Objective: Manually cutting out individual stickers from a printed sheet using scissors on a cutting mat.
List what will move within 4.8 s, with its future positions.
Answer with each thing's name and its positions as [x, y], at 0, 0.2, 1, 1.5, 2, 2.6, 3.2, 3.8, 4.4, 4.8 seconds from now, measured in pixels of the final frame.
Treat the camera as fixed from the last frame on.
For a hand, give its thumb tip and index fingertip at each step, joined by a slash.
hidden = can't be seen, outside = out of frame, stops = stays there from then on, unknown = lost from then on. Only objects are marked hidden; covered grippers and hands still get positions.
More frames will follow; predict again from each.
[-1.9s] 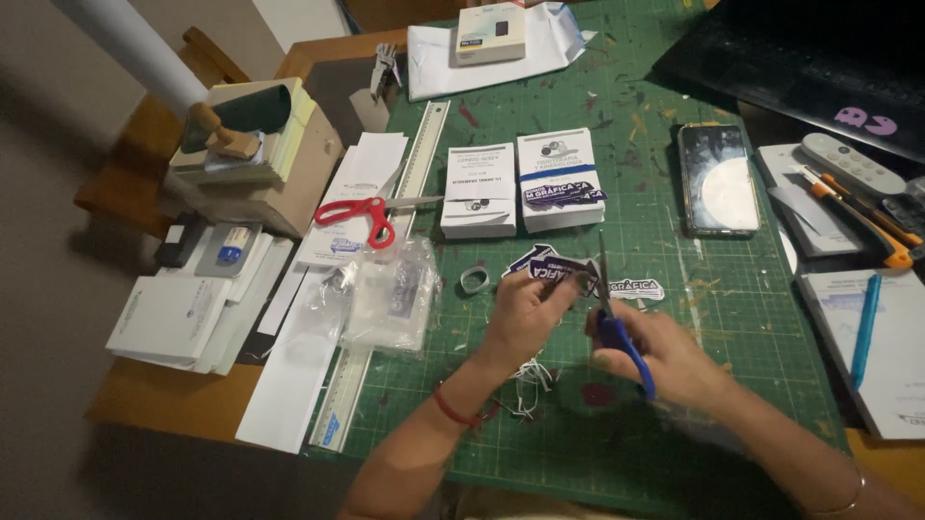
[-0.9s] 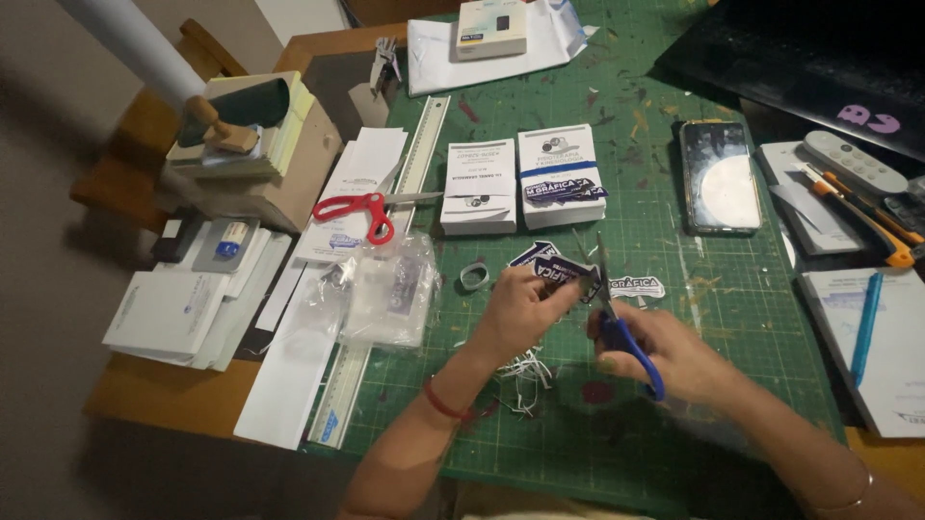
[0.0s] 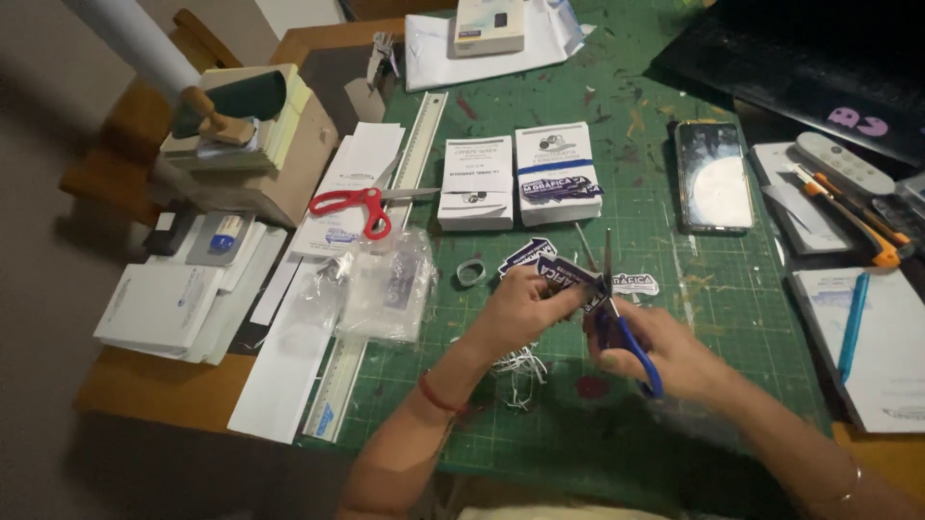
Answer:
blue-handled scissors: [610, 309] [608, 309] [639, 288] [610, 307] [593, 323] stops
dark purple M Gráfica sticker: [569, 273] [568, 273] [607, 287] [581, 249] [598, 262] [603, 261] [600, 260] [602, 266] stops
left hand: [592, 297]/[577, 320] [586, 300]/[571, 324] [591, 323]/[593, 318] [563, 277]/[564, 268] [573, 285]/[572, 287] [583, 282]/[581, 288] [578, 281]/[581, 290] [577, 285]/[574, 294] [570, 284]/[571, 300] [568, 282]/[568, 299]
right hand: [594, 366]/[591, 344] [597, 362]/[593, 345] [611, 313]/[615, 318] [584, 360]/[586, 332] [576, 377]/[577, 352] [580, 374]/[583, 350] [581, 369]/[583, 352] [586, 369]/[585, 357] stops

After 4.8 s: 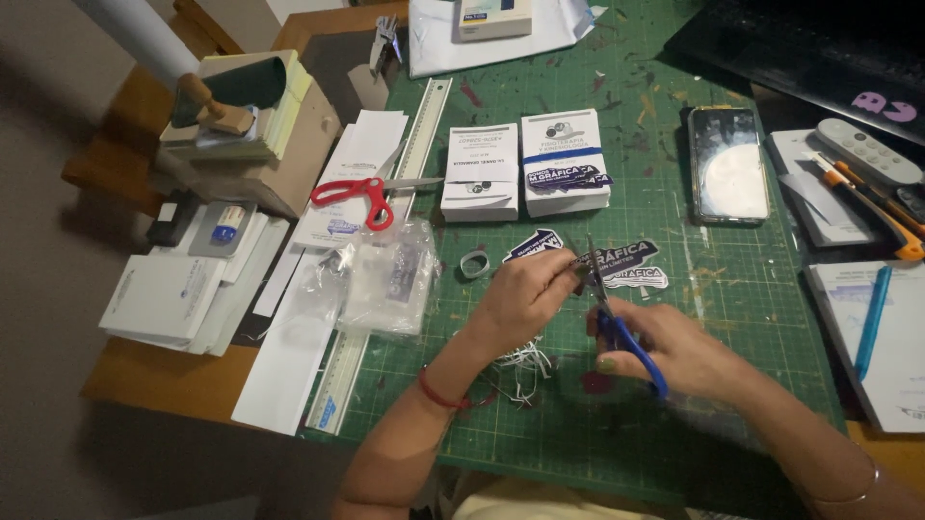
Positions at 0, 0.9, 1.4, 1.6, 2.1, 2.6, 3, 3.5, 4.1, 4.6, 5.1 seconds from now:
blue-handled scissors: [606, 312] [618, 299] [620, 296] [620, 296] [623, 296] [631, 294] [631, 292] [632, 291] [617, 299] [610, 309] [611, 306]
dark purple M Gráfica sticker: [616, 259] [602, 249] [603, 251] [605, 253] [609, 257] [614, 266] [615, 268] [607, 263] [595, 276] [588, 268] [589, 266]
left hand: [574, 272]/[574, 290] [602, 284]/[594, 313] [605, 288]/[596, 318] [616, 289]/[603, 324] [622, 294]/[603, 325] [617, 304]/[590, 335] [616, 303]/[585, 334] [597, 302]/[588, 325] [585, 284]/[589, 299] [585, 274]/[582, 293] [586, 276]/[579, 299]
right hand: [594, 361]/[597, 347] [600, 354]/[591, 330] [595, 348]/[591, 328] [595, 354]/[592, 329] [596, 348]/[592, 328] [604, 342]/[596, 318] [606, 340]/[602, 320] [608, 333]/[610, 323] [599, 341]/[604, 325] [597, 351]/[599, 336] [595, 354]/[604, 343]

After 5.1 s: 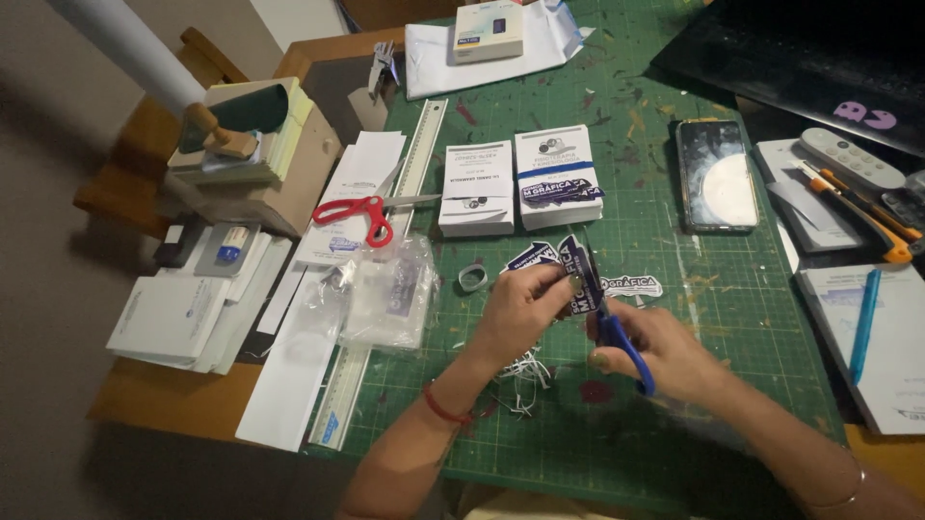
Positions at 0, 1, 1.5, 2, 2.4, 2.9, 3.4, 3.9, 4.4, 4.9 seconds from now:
dark purple M Gráfica sticker: [580, 276] [589, 289] [590, 293] [585, 286] [575, 273] [576, 274] [575, 276] [579, 286] [574, 288] [558, 300]
left hand: [577, 285]/[572, 308] [590, 294]/[583, 316] [588, 300]/[583, 320] [582, 292]/[590, 279] [566, 279]/[577, 274] [569, 284]/[580, 280] [573, 283]/[575, 283] [581, 288]/[581, 291] [570, 292]/[576, 292] [554, 308]/[564, 309]
right hand: [590, 362]/[599, 351] [590, 359]/[593, 343] [593, 355]/[596, 343] [590, 350]/[596, 336] [589, 356]/[599, 345] [587, 355]/[595, 346] [585, 366]/[588, 351] [583, 363]/[585, 350] [588, 368]/[587, 357] [588, 381]/[593, 369]

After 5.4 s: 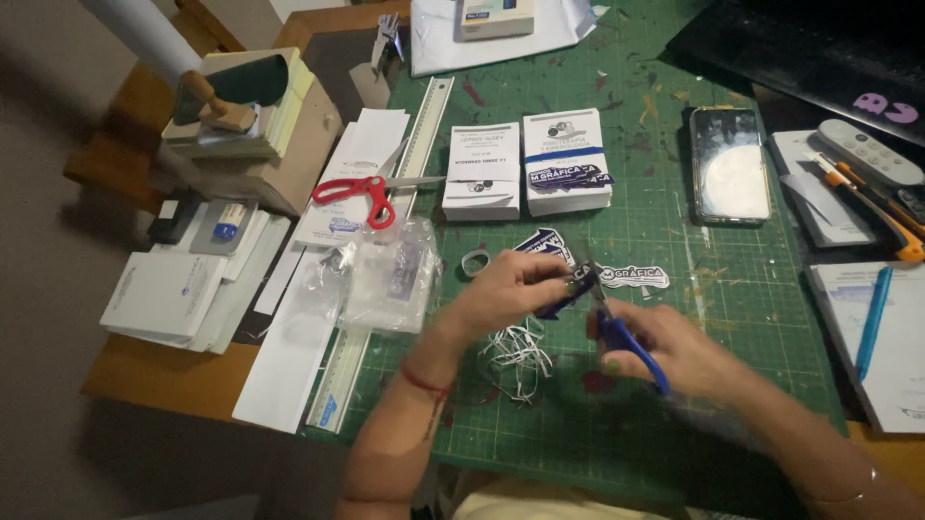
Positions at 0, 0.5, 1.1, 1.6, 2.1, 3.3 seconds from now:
blue-handled scissors: [604, 311] [623, 301] [621, 293] [639, 289] [685, 259] [612, 301]
dark purple M Gráfica sticker: [572, 286] [605, 303] [608, 296] [590, 295] [615, 284] [565, 273]
left hand: [565, 291]/[578, 296] [599, 289]/[602, 307] [605, 288]/[600, 312] [585, 295]/[595, 297] [607, 345]/[618, 284] [594, 279]/[598, 292]
right hand: [593, 363]/[594, 353] [599, 350]/[594, 339] [597, 350]/[588, 330] [616, 317]/[609, 306] [653, 283]/[649, 283] [596, 348]/[588, 333]

